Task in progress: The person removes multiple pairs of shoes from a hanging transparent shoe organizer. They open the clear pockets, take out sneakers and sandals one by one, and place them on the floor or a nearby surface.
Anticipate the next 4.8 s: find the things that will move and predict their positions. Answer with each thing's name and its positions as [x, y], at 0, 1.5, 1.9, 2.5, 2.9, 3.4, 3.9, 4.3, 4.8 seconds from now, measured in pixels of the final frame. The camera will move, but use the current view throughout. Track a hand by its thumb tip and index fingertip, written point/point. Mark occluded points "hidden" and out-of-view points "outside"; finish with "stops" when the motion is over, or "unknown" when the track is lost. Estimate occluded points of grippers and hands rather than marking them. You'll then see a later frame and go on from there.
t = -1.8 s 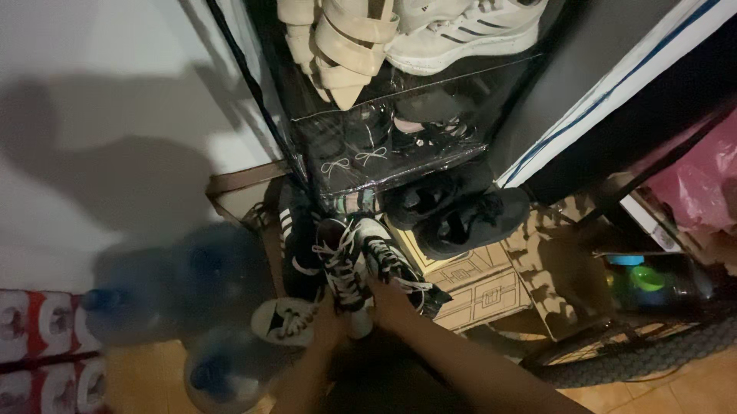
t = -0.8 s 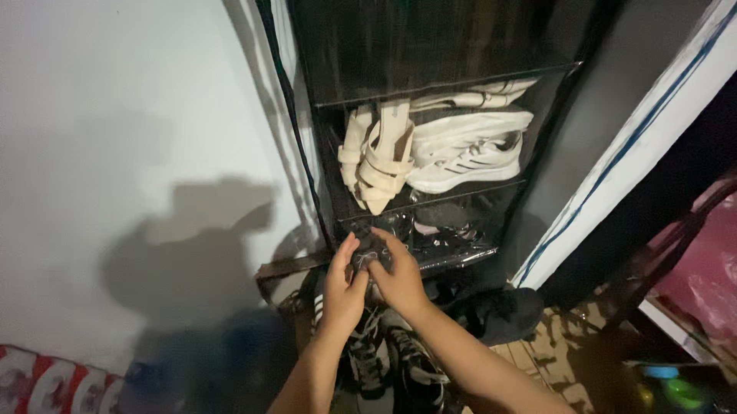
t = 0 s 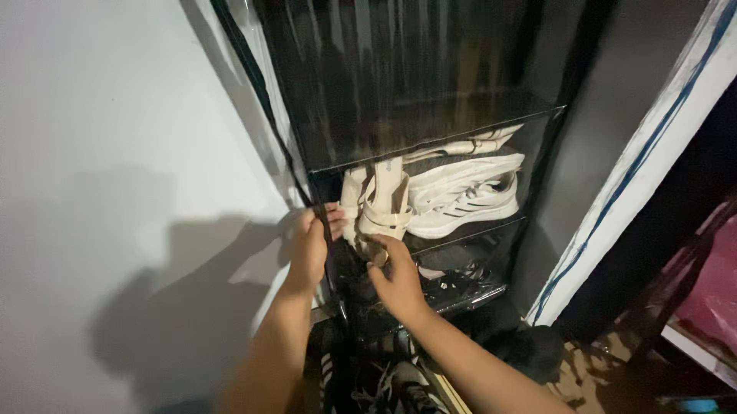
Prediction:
cream strappy slide sandal: [350, 201] [340, 212] [326, 237] [309, 263] [306, 284] [332, 311] [434, 339] [536, 376] outside
left hand: [320, 211]/[334, 205] [338, 204]/[336, 195] [302, 213]/[301, 205] [282, 270]/[278, 249] [281, 290]/[278, 261] [313, 332]/[311, 310] [421, 362]/[405, 319] [518, 396]/[507, 364] outside
right hand: [373, 264]/[376, 236] [373, 272]/[377, 234] [376, 275]/[381, 237] [365, 306]/[362, 282] [344, 328]/[348, 296] [374, 360]/[373, 337] [460, 401]/[461, 383] outside outside

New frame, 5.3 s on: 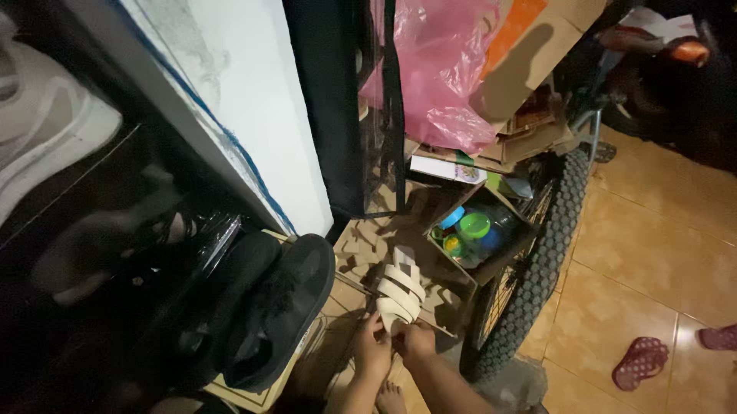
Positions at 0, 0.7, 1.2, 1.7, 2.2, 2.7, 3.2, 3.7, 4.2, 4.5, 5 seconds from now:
cream strappy slide sandal: [400, 292] [398, 293] [413, 273] stops
left hand: [388, 333]/[380, 311] [383, 332]/[382, 322] [273, 375]/[275, 343] outside outside outside outside outside unknown
right hand: [400, 325]/[403, 320] [392, 328]/[399, 328] [293, 353]/[289, 335] outside outside outside outside outside outside unknown

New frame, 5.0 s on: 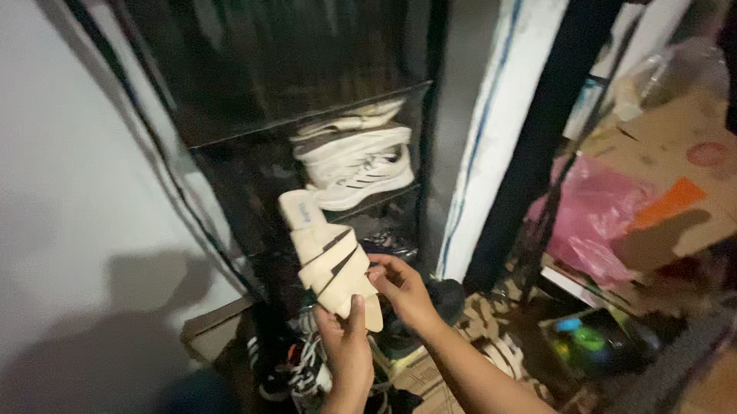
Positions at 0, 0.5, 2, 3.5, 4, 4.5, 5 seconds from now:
cream strappy slide sandal: [330, 260] [463, 268] [486, 322] [492, 320] stops
left hand: [355, 298]/[341, 290] [457, 305]/[449, 293] [472, 346]/[467, 338] [451, 277]/[456, 260] [395, 250]/[394, 225] [321, 216]/[315, 195] [252, 176]/[259, 170]
right hand: [374, 276]/[369, 260] [477, 304]/[485, 291] [488, 337]/[497, 335] [456, 275]/[456, 262] [402, 245]/[398, 226] [334, 213]/[332, 187] [317, 215]/[312, 173]

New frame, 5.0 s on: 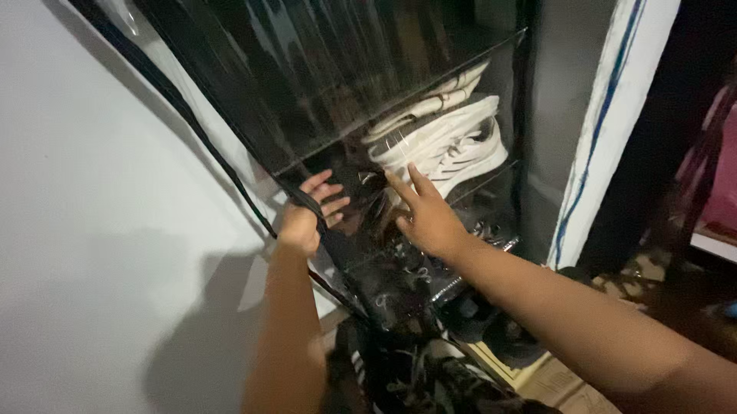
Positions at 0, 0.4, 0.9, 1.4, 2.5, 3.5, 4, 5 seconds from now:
cream pointed slingback shoe: [426, 107] [426, 107] [423, 120] [408, 127] [286, 218] [382, 290] [527, 308] [656, 324]
left hand: [321, 187]/[326, 178] [368, 158]/[378, 161] [371, 148]/[365, 141] [345, 159]/[353, 160] [281, 272]/[252, 253] [387, 386]/[355, 373] [464, 356]/[449, 319] [635, 350]/[607, 334]
right hand: [401, 222]/[389, 174] [393, 224]/[379, 172] [395, 229]/[379, 175] [398, 227]/[381, 175] [400, 240]/[389, 185] [425, 239]/[407, 230] [591, 257]/[573, 257] [671, 363]/[684, 368]

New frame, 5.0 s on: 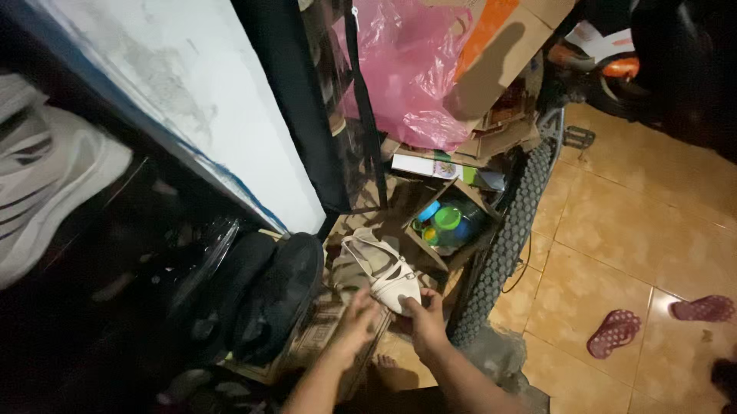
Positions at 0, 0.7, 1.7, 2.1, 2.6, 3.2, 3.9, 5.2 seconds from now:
cream pointed slingback shoe: [383, 271] [393, 258] stops
left hand: [375, 301]/[363, 285] [391, 302]/[384, 279] [380, 309]/[375, 289] [324, 311]/[319, 287] [153, 362]/[137, 324] outside outside outside
right hand: [403, 298]/[416, 292] [389, 278]/[388, 279] [388, 298]/[383, 291] [333, 293]/[328, 284] [157, 336]/[149, 315] outside outside outside

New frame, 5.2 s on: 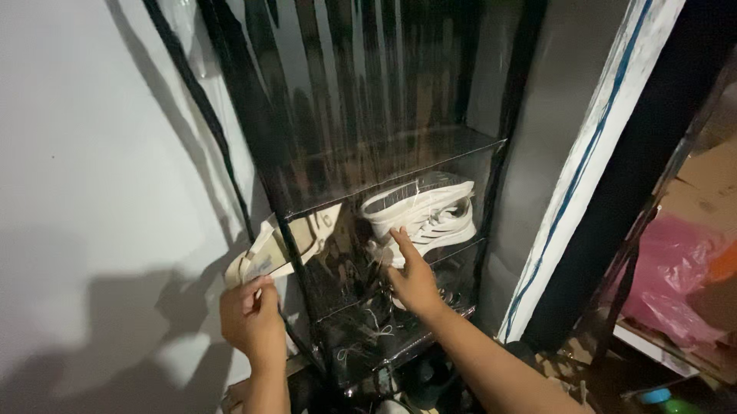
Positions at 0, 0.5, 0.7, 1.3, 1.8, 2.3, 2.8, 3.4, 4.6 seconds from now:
cream pointed slingback shoe: [286, 246] [258, 296] [281, 312] [396, 312] [527, 315] [586, 374] [561, 383] [556, 384] [602, 373]
left hand: [265, 281]/[264, 279] [261, 332]/[250, 319] [288, 341]/[285, 334] [386, 329]/[391, 316] [513, 278]/[501, 249] [568, 397]/[551, 377] [549, 408]/[533, 396] [545, 411]/[530, 393] [489, 302]/[484, 286]
right hand: [393, 269]/[394, 229] [381, 274]/[386, 235] [375, 284]/[377, 240] [428, 305]/[419, 280] [538, 361]/[529, 339] [595, 412]/[585, 412] [564, 405]/outside [556, 402]/[555, 413] [490, 299]/[488, 287]

